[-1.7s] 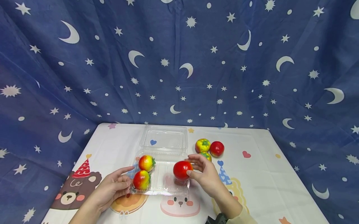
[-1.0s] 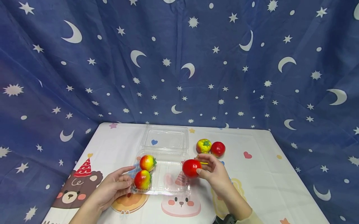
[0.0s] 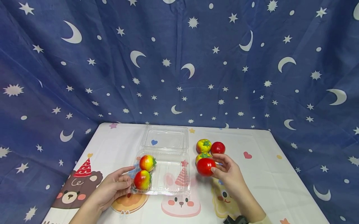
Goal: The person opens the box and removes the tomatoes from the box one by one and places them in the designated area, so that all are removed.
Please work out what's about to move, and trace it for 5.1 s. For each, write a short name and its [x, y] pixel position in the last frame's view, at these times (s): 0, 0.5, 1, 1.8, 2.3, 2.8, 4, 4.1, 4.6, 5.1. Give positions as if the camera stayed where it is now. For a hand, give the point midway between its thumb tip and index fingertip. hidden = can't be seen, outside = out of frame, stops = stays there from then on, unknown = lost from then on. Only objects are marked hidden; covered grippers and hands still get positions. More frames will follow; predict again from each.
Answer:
red and yellow tomato: [206, 167] [215, 165] [221, 163] stops
right hand: [211, 161] [220, 159] [227, 157] [228, 158] [227, 158] [227, 159] [228, 161] [227, 161] [230, 160] [233, 159]

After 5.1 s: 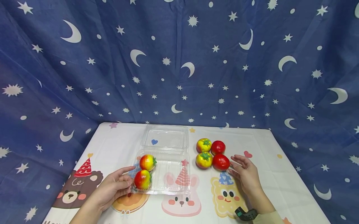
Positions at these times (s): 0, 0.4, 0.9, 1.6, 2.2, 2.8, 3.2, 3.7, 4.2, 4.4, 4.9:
right hand: [234, 158] [234, 157] [232, 156] [221, 159] [210, 163] [196, 165] [184, 167] [173, 170] [163, 172] [161, 172] [153, 173]

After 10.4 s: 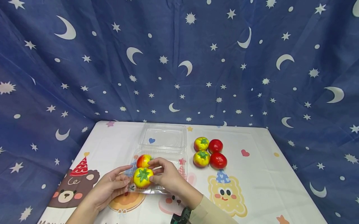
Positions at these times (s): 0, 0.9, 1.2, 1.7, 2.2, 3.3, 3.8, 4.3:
red and yellow tomato: [143, 177] [150, 175] [152, 174] [157, 173] [163, 171] [185, 169] [193, 170] [199, 173]
right hand: [148, 172] [155, 169] [158, 168] [162, 167] [169, 166] [191, 165] [200, 166] [204, 168]

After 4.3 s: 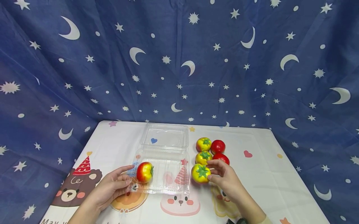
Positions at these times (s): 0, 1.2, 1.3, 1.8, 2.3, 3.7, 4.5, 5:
right hand: [206, 169] [209, 172] [209, 172] [210, 172] [210, 171] [212, 163] [202, 161] [188, 162]

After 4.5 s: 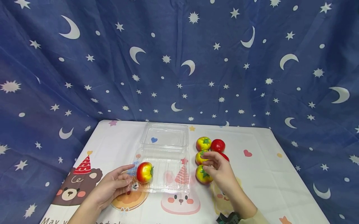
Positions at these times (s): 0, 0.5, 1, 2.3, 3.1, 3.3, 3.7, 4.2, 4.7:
right hand: [203, 160] [188, 161] [176, 163] [155, 167] [149, 170] [149, 169] [150, 167] [147, 171] [151, 168]

